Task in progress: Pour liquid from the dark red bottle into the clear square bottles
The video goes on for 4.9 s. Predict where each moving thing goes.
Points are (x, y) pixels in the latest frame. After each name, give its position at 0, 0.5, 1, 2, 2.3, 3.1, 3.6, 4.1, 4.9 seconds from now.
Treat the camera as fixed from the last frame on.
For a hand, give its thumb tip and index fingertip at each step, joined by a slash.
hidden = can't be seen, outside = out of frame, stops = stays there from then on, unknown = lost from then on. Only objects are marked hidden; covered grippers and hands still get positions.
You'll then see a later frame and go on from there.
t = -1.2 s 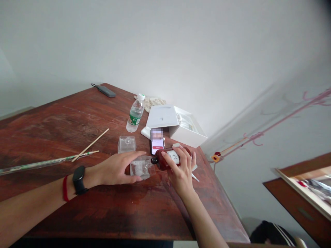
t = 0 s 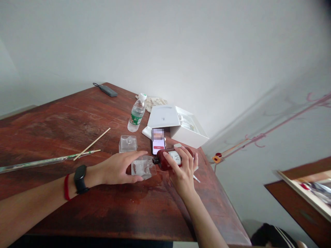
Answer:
dark red bottle with white label: (170, 159) (170, 159) (170, 159) (169, 159) (167, 159) (173, 156) (176, 152) stops
right hand: (172, 164)/(163, 154) (171, 163)/(164, 154) (171, 164)/(164, 154) (171, 164)/(163, 154) (169, 165)/(163, 152) (161, 162)/(175, 146) (165, 158)/(178, 144) stops

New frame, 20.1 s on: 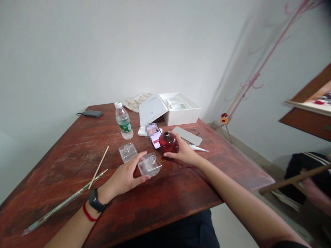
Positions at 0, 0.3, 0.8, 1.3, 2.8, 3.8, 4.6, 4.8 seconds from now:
dark red bottle with white label: (169, 143) (168, 143) (168, 143) (169, 143) (167, 150) (168, 146) stops
right hand: (163, 156)/(166, 133) (163, 155)/(166, 133) (163, 156)/(166, 133) (164, 156)/(166, 133) (166, 160)/(166, 141) (165, 156)/(165, 135) (166, 160)/(166, 141) (169, 161)/(166, 141)

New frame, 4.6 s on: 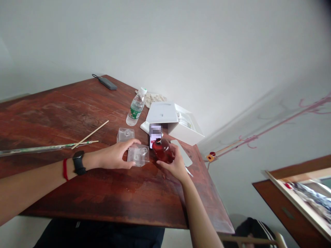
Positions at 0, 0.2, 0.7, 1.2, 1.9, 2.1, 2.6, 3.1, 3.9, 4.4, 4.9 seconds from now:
left hand: (135, 164)/(141, 147) (135, 165)/(142, 147) (139, 166)/(142, 143) (140, 163)/(141, 137) (142, 164)/(142, 143) stops
right hand: (157, 162)/(165, 146) (159, 164)/(165, 146) (161, 165)/(165, 147) (166, 160)/(166, 146) (171, 158)/(168, 146) (171, 157)/(168, 146) (174, 157)/(169, 147) stops

